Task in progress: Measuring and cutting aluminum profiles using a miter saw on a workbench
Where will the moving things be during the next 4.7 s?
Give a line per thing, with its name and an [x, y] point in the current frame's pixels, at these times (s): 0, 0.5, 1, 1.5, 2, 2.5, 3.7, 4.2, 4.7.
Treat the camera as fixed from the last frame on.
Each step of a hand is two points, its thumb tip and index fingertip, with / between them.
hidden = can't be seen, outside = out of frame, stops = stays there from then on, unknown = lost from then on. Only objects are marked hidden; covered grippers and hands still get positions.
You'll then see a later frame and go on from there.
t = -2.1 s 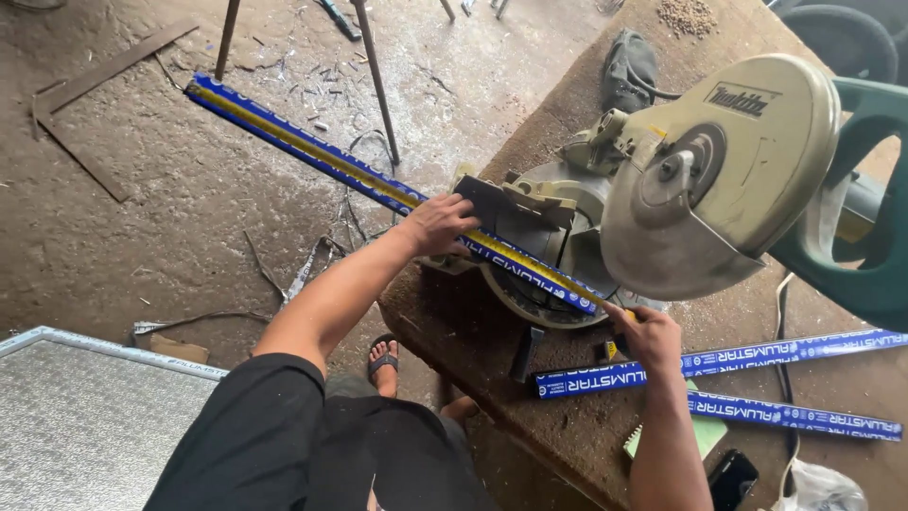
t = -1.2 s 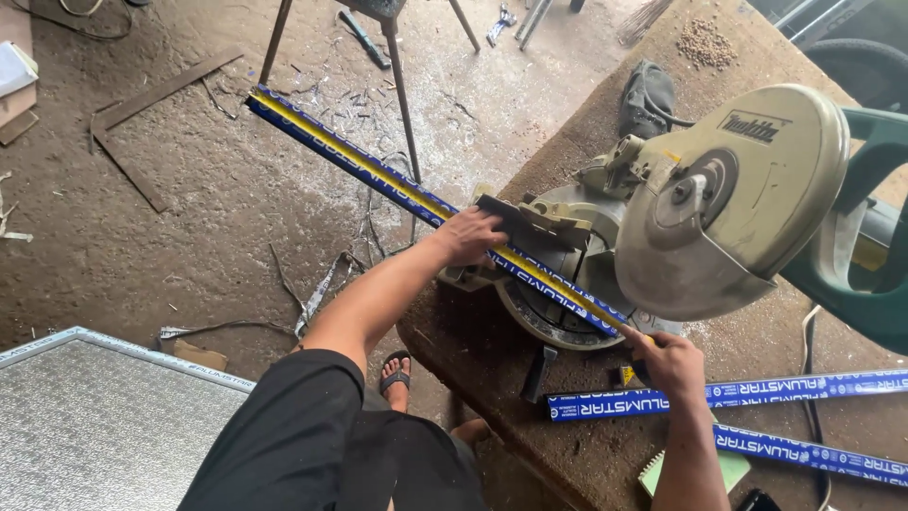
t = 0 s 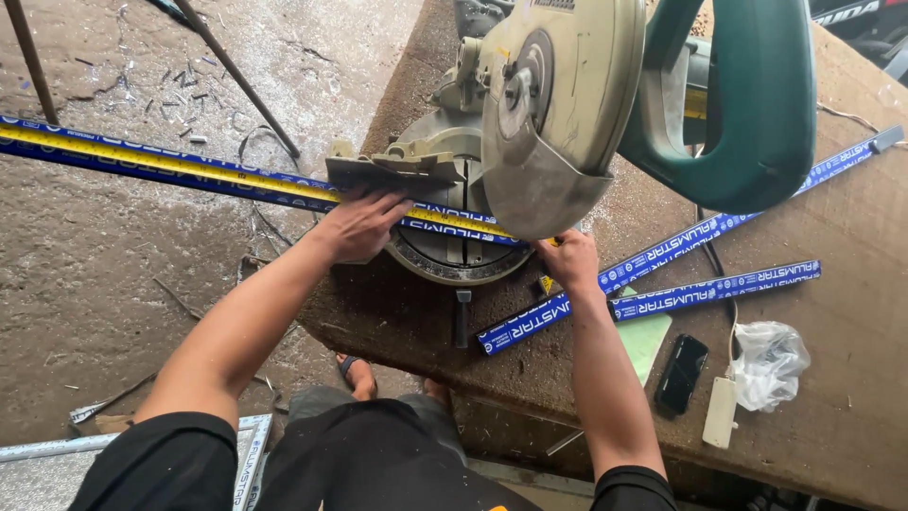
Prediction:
blue-wrapped aluminum profile: [255, 185] [274, 189] [327, 199] [278, 189] [274, 191] stops
yellow tape measure: [550, 248] [555, 249] [575, 256] [550, 255] stops
small dark marking tool: hidden hidden hidden [531, 360] [475, 238] [468, 236] [468, 233] [466, 227] [461, 303]
left hand: [388, 232]/[415, 213] [411, 232]/[440, 222] [417, 230]/[438, 218] stops
right hand: [527, 239]/[539, 235] [528, 245]/[542, 235] [540, 275]/[566, 261] [530, 355]/[530, 357] [469, 236]/[475, 233] [466, 232]/[466, 229] [464, 229]/[465, 227] [464, 229]/[463, 229] [458, 317]/[458, 319]

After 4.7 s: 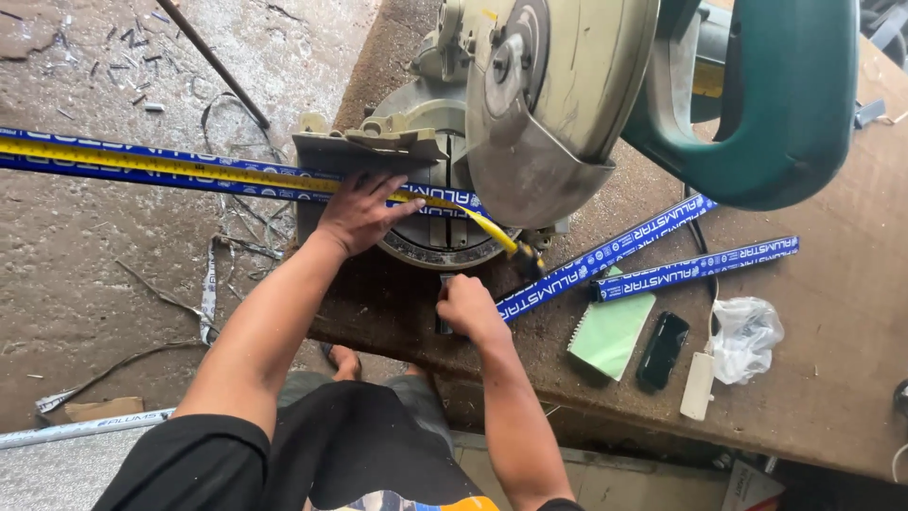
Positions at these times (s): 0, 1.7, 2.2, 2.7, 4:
blue-wrapped aluminum profile: [234, 175] [227, 179] [258, 198] [194, 208] [210, 178]
yellow tape measure: [526, 260] hidden hidden [576, 460] [520, 393]
Makita miter saw: [556, 99] [556, 99] [556, 99] [556, 99] [520, 181]
left hand: [399, 212]/[419, 202] [404, 215]/[409, 182] [371, 213]/[379, 196] [350, 219]/[354, 190] [340, 209]/[304, 177]

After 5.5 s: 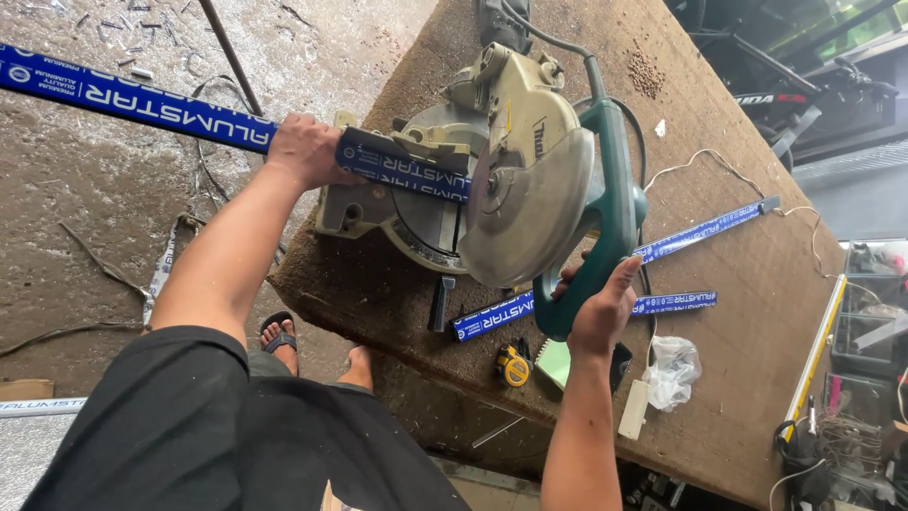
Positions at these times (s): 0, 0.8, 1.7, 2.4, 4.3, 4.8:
blue-wrapped aluminum profile: [234, 128] [232, 127] [230, 127] [231, 128] [300, 379] [374, 414]
Makita miter saw: [532, 192] [531, 191] [531, 190] [529, 189] [454, 203] [454, 203]
small blue aluminum offcut: hidden hidden hidden hidden [649, 291] [494, 207]
left hand: [360, 182]/[331, 146] [360, 184]/[332, 146] [362, 182]/[332, 145] [360, 186]/[331, 146] [355, 384]/[337, 374] [405, 421]/[385, 418]
right hand: [644, 262]/[579, 254] [639, 264]/[576, 255] [636, 266]/[575, 256] [637, 272]/[575, 260] [804, 254]/[813, 270] [549, 228]/[545, 226]

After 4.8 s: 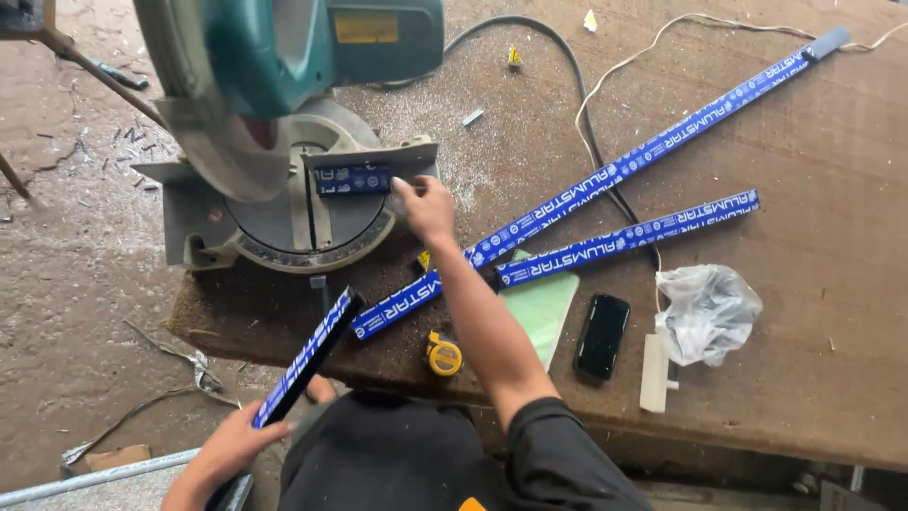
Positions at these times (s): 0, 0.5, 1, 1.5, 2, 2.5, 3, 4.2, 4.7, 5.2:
blue-wrapped aluminum profile: [263, 423] [273, 409] [425, 338] [572, 256] [627, 220] [655, 217] [689, 216] stops
long blue-wrapped aluminum profile with bare tip: [603, 179] [603, 179] [603, 179] [603, 179] [603, 179] [603, 179] [609, 183] [444, 329] [324, 422] [322, 414]
short blue-wrapped aluminum profile: [630, 237] [630, 237] [630, 237] [630, 237] [667, 228] [682, 221] [690, 229] stops
small blue aluminum offcut: [353, 180] [421, 230] outside [637, 436] hidden hidden hidden hidden hidden hidden
left hand: [293, 425]/[280, 425] [285, 446]/[261, 404] [463, 370]/[453, 329] [623, 281]/[626, 226] [654, 258]/[671, 198] [645, 251]/[638, 223] [559, 230]/[542, 196] unknown
right hand: [397, 181]/[415, 180] [456, 237]/[469, 237] outside [637, 467]/[637, 458] [536, 471]/[530, 477] [623, 373]/[613, 369] [600, 365]/[592, 364] [429, 326]/[445, 300] [262, 458]/[263, 418] [341, 405]/[345, 408]

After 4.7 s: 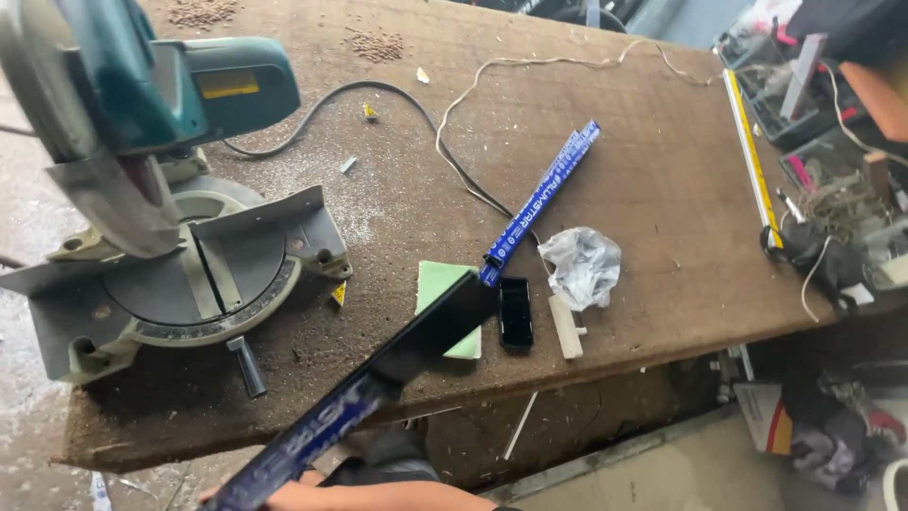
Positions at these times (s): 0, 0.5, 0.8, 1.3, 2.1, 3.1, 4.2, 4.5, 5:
long blue-wrapped aluminum profile with bare tip: [270, 466] [263, 464] [286, 384] [234, 272] [197, 268] [162, 259] [157, 263] [128, 264] [115, 287]
yellow tape measure: [384, 377] [384, 377] [384, 377] [384, 377] [384, 377] [341, 387] hidden hidden hidden
right hand: outside/[200, 498] [285, 453]/[291, 456] [432, 260]/[428, 264] [393, 229]/[398, 226] [288, 359]/[297, 351] [323, 413]/[345, 373] [413, 234]/[397, 231] [417, 248]/[406, 246] [382, 227]/[380, 225]

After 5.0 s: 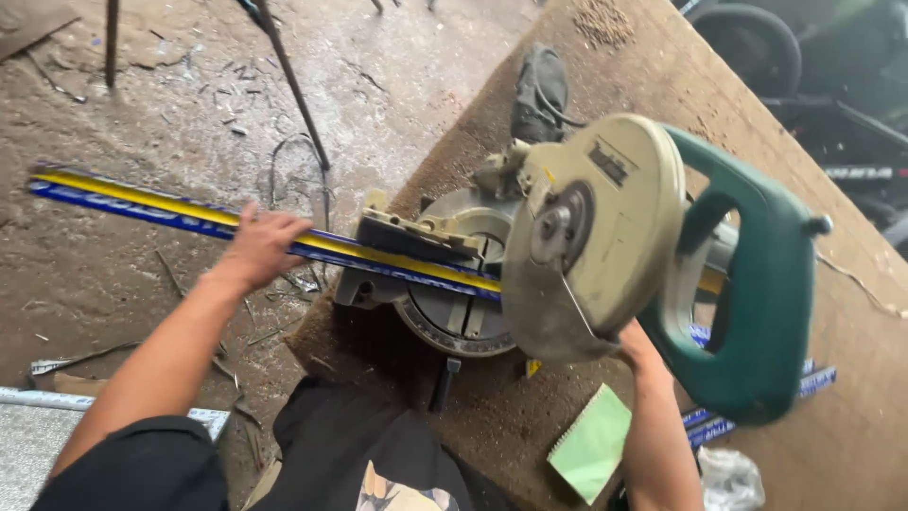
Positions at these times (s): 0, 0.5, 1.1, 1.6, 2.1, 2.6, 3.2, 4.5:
long blue-wrapped aluminum profile with bare tip: [418, 275] [402, 279] [393, 271] [395, 266] [393, 264] [448, 277] [384, 260] [396, 269]
yellow tape measure: hidden [605, 351] [607, 336] [595, 334] [595, 334] [595, 334] [595, 334] hidden
small dark marking tool: hidden hidden hidden hidden [477, 434] [490, 443] [488, 433] [477, 299]
left hand: [310, 263]/[318, 227] [408, 292]/[418, 274] [433, 280]/[429, 275] [433, 273]/[429, 270] stops
right hand: [609, 353]/[609, 350] [603, 329]/[607, 329] [581, 337]/[612, 329] [534, 400]/[534, 386] [471, 438]/[478, 425] [481, 442]/[505, 424] [477, 439]/[485, 427] [474, 297]/[476, 295]

